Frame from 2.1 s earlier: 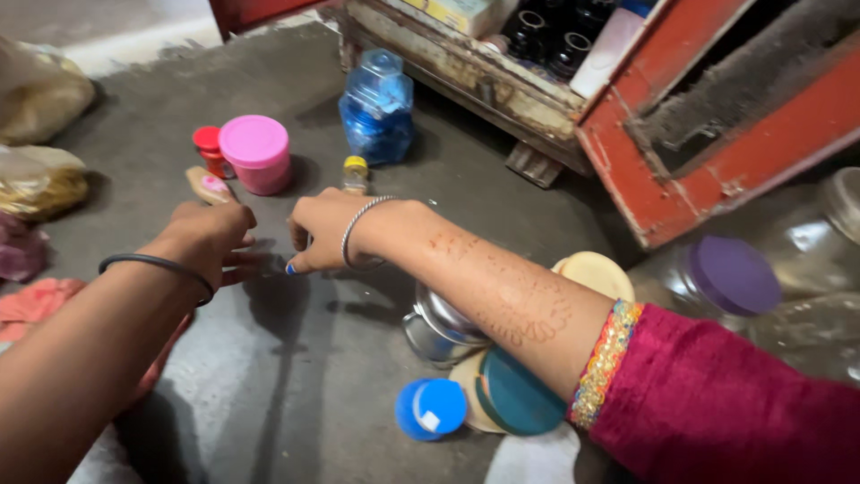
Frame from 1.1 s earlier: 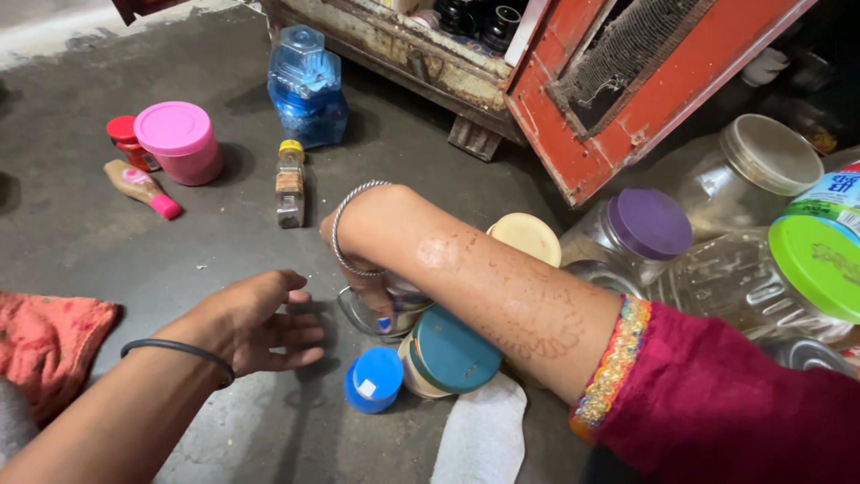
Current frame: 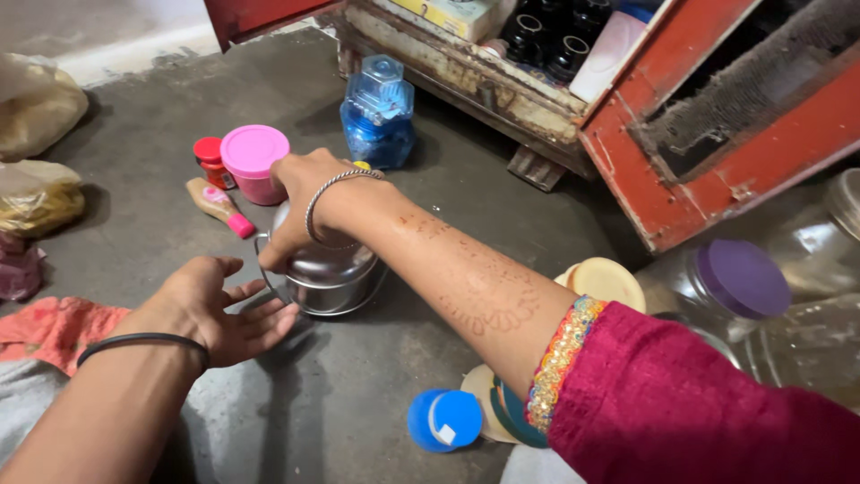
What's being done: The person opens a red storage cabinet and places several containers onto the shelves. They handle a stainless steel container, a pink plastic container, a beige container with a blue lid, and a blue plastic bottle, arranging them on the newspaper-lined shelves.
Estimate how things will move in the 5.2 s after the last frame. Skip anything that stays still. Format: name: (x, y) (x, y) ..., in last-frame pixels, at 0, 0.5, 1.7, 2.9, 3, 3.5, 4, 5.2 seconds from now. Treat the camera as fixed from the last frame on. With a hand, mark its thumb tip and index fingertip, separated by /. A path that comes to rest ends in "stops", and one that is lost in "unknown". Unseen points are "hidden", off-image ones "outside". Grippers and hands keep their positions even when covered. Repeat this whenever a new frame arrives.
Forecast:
stainless steel pail with lid and handle: (325, 265) (287, 232) (297, 206) stops
small blue plastic bottle: (445, 421) (445, 421) (445, 421) (422, 373) (410, 339) (372, 240) (385, 249) (392, 252)
left hand: (238, 266)/(265, 284) (222, 235)/(255, 264) (321, 270)/(324, 283) (384, 322)/(392, 340) (382, 299)/(390, 321) (348, 217)/(376, 229) (348, 242)/(361, 264) (483, 354)/(479, 386)
right hand: (279, 273)/(287, 199) (226, 226)/(262, 134) (375, 302)/(380, 234) (394, 375)/(405, 322) (386, 337)/(402, 290) (362, 243)/(372, 208) (394, 280)/(417, 242) (488, 378)/(502, 342)

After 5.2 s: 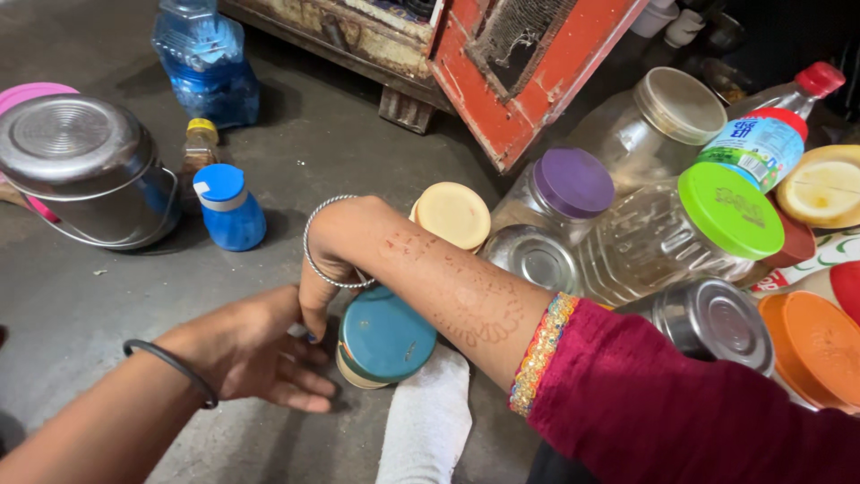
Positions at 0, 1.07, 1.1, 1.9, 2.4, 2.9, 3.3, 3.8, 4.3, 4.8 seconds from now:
beige jar with teal-blue lid: (383, 337) (259, 114) (243, 88) outside outside outside stops
pink plastic container: (30, 97) (30, 97) (30, 97) (30, 97) (30, 97) (30, 97) (30, 97) (30, 97) (30, 97) (55, 103)
left hand: (329, 297)/(336, 333) (215, 49)/(224, 110) (196, 18)/(203, 88) outside outside outside (51, 17)/(33, 6) outside outside (79, 98)/(13, 104)
right hand: (323, 314)/(346, 281) (205, 114)/(253, 145) (191, 90)/(237, 128) outside outside/(55, 14) outside/(158, 50) outside/(114, 0) outside (83, 49)/(121, 61) (72, 78)/(79, 54)

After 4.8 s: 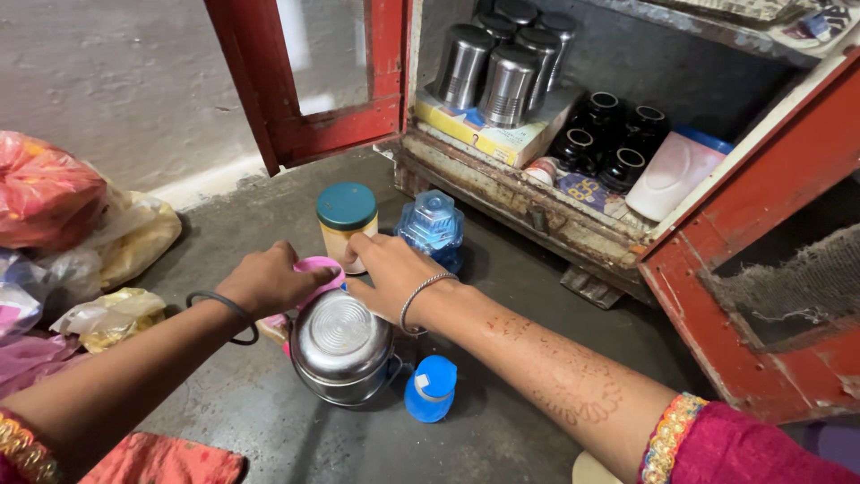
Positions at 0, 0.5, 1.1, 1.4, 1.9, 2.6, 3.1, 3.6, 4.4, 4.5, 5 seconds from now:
pink plastic container: (320, 276) (322, 274) (306, 263) (313, 208) (318, 149) (318, 142) (317, 136) (318, 133) (323, 137) (322, 130) (329, 93)
left hand: (336, 272)/(289, 264) (349, 284)/(279, 241) (336, 257)/(274, 229) (334, 181)/(275, 187) (345, 120)/(336, 115) (339, 102)/(338, 102) (339, 101)/(342, 101) (340, 97)/(342, 95) (337, 109)/(350, 103) (343, 106)/(353, 95) (353, 105)/(309, 44)
right hand: (346, 284)/(352, 258) (349, 283)/(349, 262) (348, 279)/(355, 233) (310, 269)/(345, 184) (286, 212)/(318, 161) (296, 208)/(325, 156) (300, 210)/(306, 168) (302, 207)/(309, 177) (315, 218)/(312, 184) (318, 215)/(314, 174) (318, 167)/(349, 97)

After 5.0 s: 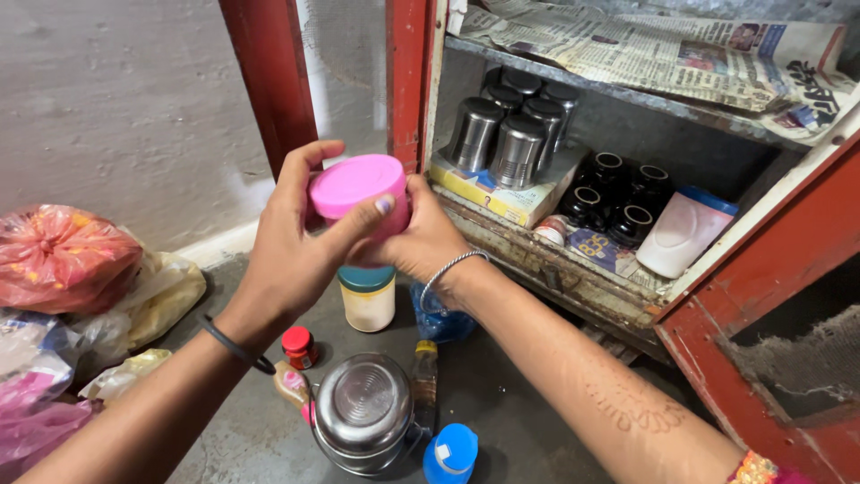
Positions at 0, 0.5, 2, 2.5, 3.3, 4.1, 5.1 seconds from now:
pink plastic container: (361, 200) (366, 155) outside outside hidden outside outside
left hand: (382, 207)/(343, 150) (382, 177)/(351, 126) outside outside unknown
right hand: (347, 254)/(375, 185) (359, 216)/(377, 135) outside outside unknown

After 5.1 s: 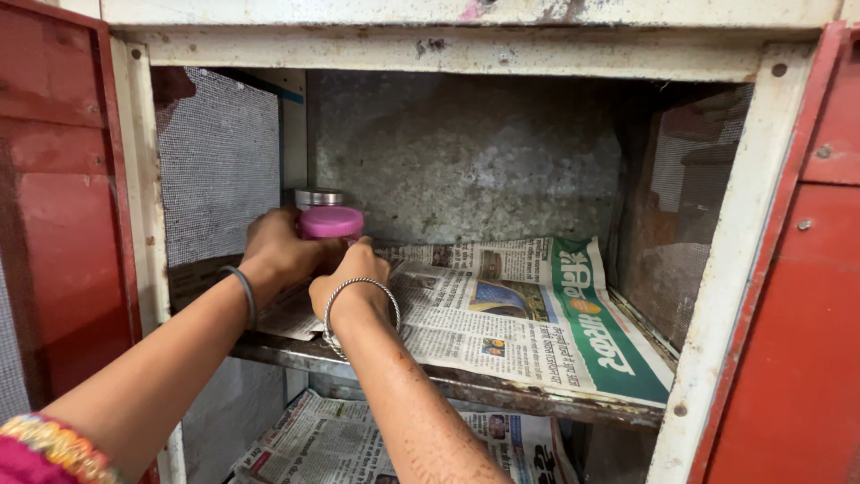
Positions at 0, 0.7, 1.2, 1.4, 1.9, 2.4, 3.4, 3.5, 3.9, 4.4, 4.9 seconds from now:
pink plastic container: (332, 230) (341, 239) (347, 241) (348, 247) (367, 237) (366, 238) (370, 234) (371, 233) (370, 236) (366, 234) (362, 232)
left hand: (344, 243)/(318, 229) (340, 255)/(310, 234) (327, 266)/(328, 247) (320, 269)/(326, 245) (338, 277)/(357, 262) (324, 264)/(319, 239) (348, 262)/(324, 241) (348, 260)/(326, 246) (346, 261)/(325, 251) (338, 261)/(318, 254) (314, 248)/(304, 211)
right hand: (325, 283)/(358, 251) (326, 277)/(349, 257) (355, 259)/(368, 246) (363, 260)/(375, 245) (364, 272)/(371, 258) (363, 264)/(376, 250) (360, 276)/(369, 263) (359, 277)/(369, 265) (357, 281)/(373, 273) (350, 267)/(349, 253) (342, 257)/(333, 241)

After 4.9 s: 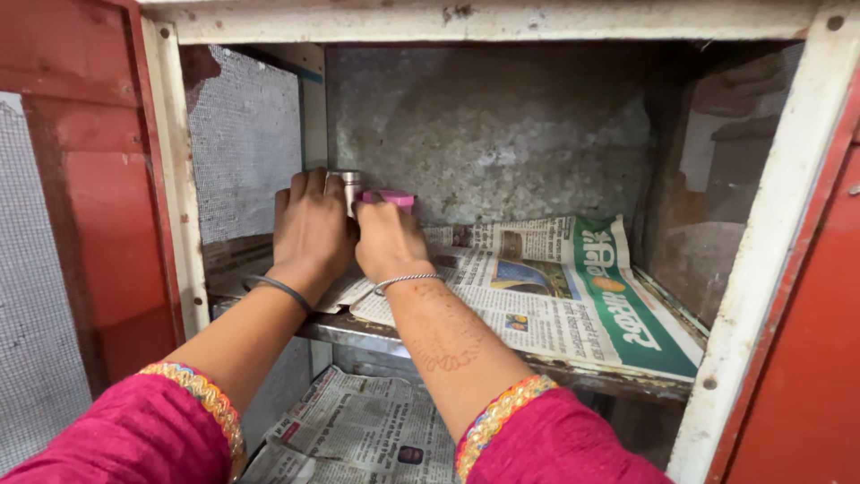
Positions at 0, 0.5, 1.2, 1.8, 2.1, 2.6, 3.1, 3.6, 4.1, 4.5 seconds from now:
left hand: (347, 222)/(337, 186) (329, 239)/(301, 210) (304, 227)/(290, 216) (296, 261)/(294, 212) (291, 267)/(282, 216) (215, 327)/(227, 228) (67, 433)/(67, 299) outside/(64, 446) outside outside
right hand: (373, 231)/(364, 216) (356, 219)/(337, 190) (320, 239)/(325, 222) (311, 247)/(319, 202) (300, 257)/(316, 203) (276, 322)/(280, 236) (185, 423)/(166, 302) outside/(129, 453) outside outside

